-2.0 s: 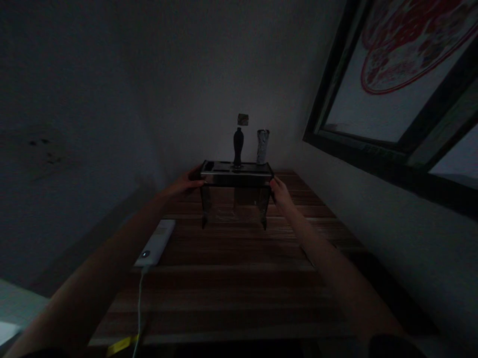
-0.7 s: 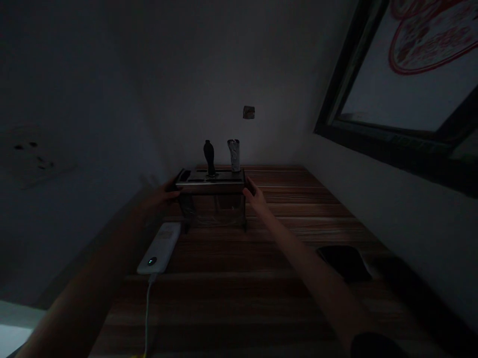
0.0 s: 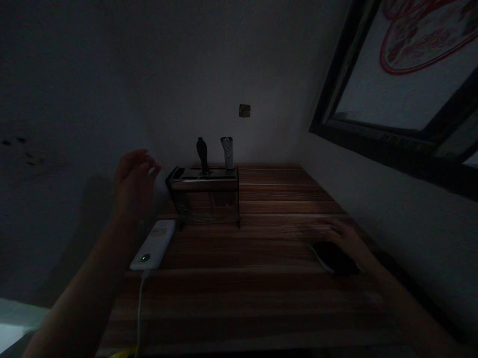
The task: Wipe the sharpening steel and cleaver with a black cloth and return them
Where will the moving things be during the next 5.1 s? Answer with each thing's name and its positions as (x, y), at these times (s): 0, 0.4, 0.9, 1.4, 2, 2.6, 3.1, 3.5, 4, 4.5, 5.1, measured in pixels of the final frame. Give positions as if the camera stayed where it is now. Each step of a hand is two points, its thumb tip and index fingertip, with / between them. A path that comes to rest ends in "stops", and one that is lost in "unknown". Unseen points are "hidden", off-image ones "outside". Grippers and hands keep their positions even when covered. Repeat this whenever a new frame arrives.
black cloth: (335, 259) (337, 258) (338, 267) (287, 259) (209, 243) (208, 245) (216, 244) (206, 241) stops
left hand: (149, 165)/(143, 153) (303, 241)/(306, 236) (328, 257)/(323, 247) (276, 244)/(276, 240) (201, 233)/(203, 227) (200, 243)/(205, 238) (214, 241)/(220, 236) (290, 278)/(283, 278) (275, 265)/(273, 266) stops
right hand: (321, 231)/(317, 221) (338, 248)/(333, 238) (342, 259)/(339, 253) (297, 254)/(295, 245) (223, 248)/(219, 233) (216, 254)/(213, 242) (224, 249)/(218, 239) (268, 229)/(263, 234) (264, 236)/(261, 241) (265, 237)/(263, 242) (264, 237)/(265, 246)

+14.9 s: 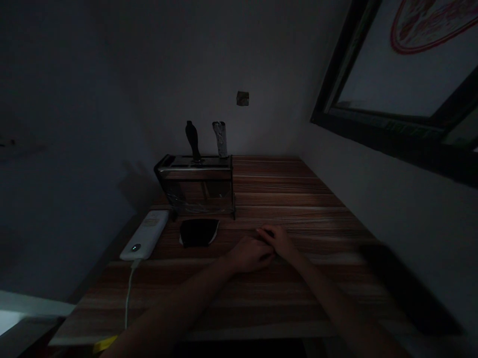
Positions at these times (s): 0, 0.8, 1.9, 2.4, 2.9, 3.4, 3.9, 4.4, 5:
metal knife rack: (199, 186) (199, 186) (200, 187) (199, 187) (208, 181) (247, 180) (264, 189) stops
black-handled sharpening steel: (197, 159) (197, 159) (197, 161) (197, 160) (207, 150) (247, 148) (266, 159) stops
left hand: (271, 257)/(268, 259) (241, 237)/(242, 237) (159, 176)/(169, 162) (168, 177)/(171, 162) (176, 171)/(175, 154) (215, 169)/(212, 150) (236, 181)/(232, 159) (236, 181)/(233, 161) (225, 180)/(225, 164)
right hand: (257, 231)/(258, 237) (259, 228)/(259, 237) (228, 181)/(232, 162) (227, 182)/(228, 163) (237, 174)/(237, 157) (279, 170)/(277, 155) (294, 180)/(291, 165) (295, 184)/(291, 168) (300, 189)/(295, 175)

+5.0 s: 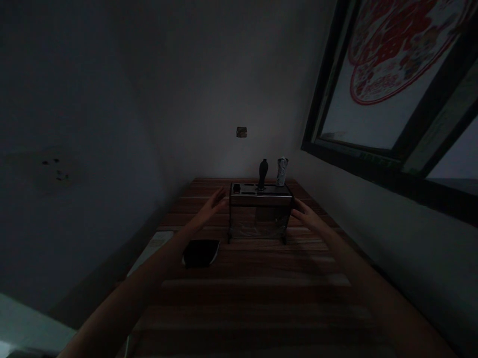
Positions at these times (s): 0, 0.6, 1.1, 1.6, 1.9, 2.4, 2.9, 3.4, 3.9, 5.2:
black cloth: (200, 253) (200, 253) (199, 253) (200, 264) (217, 268) (261, 258) (259, 261) stops
left hand: (226, 203)/(226, 189) (194, 235)/(197, 230) (193, 247)/(197, 239) (193, 255)/(199, 246) (211, 257)/(215, 251) (257, 250)/(255, 242) (256, 250)/(256, 245) (254, 248)/(253, 246) (253, 248)/(250, 245) (254, 249)/(252, 242)
right hand: (291, 210)/(287, 197) (247, 246)/(245, 245) (215, 244)/(210, 241) (213, 255)/(210, 245) (230, 260)/(230, 254) (269, 247)/(270, 244) stops

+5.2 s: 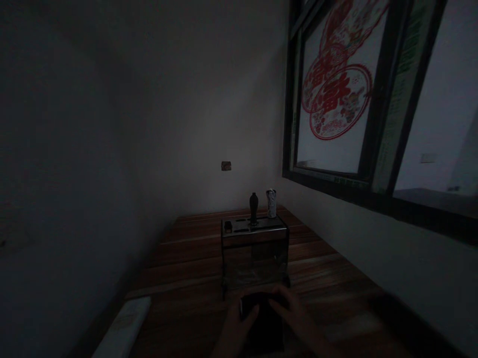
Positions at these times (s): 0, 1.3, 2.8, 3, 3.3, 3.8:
black cloth: (263, 322) (266, 303) (271, 311) (273, 312) (278, 306) (283, 281)
black-handled sharpening steel: (253, 222) (252, 223) (247, 179) (247, 161) (280, 165) (303, 288)
left hand: (257, 304)/(253, 293) (263, 217)/(265, 217) (244, 154)/(242, 160) (244, 131)/(236, 133) (250, 183)/(235, 182) (290, 323)/(291, 327)
right hand: (271, 301)/(270, 295) (274, 295)/(270, 284) (278, 290)/(274, 284) (280, 287)/(275, 279) (285, 281)/(281, 278) (300, 272)/(291, 267)

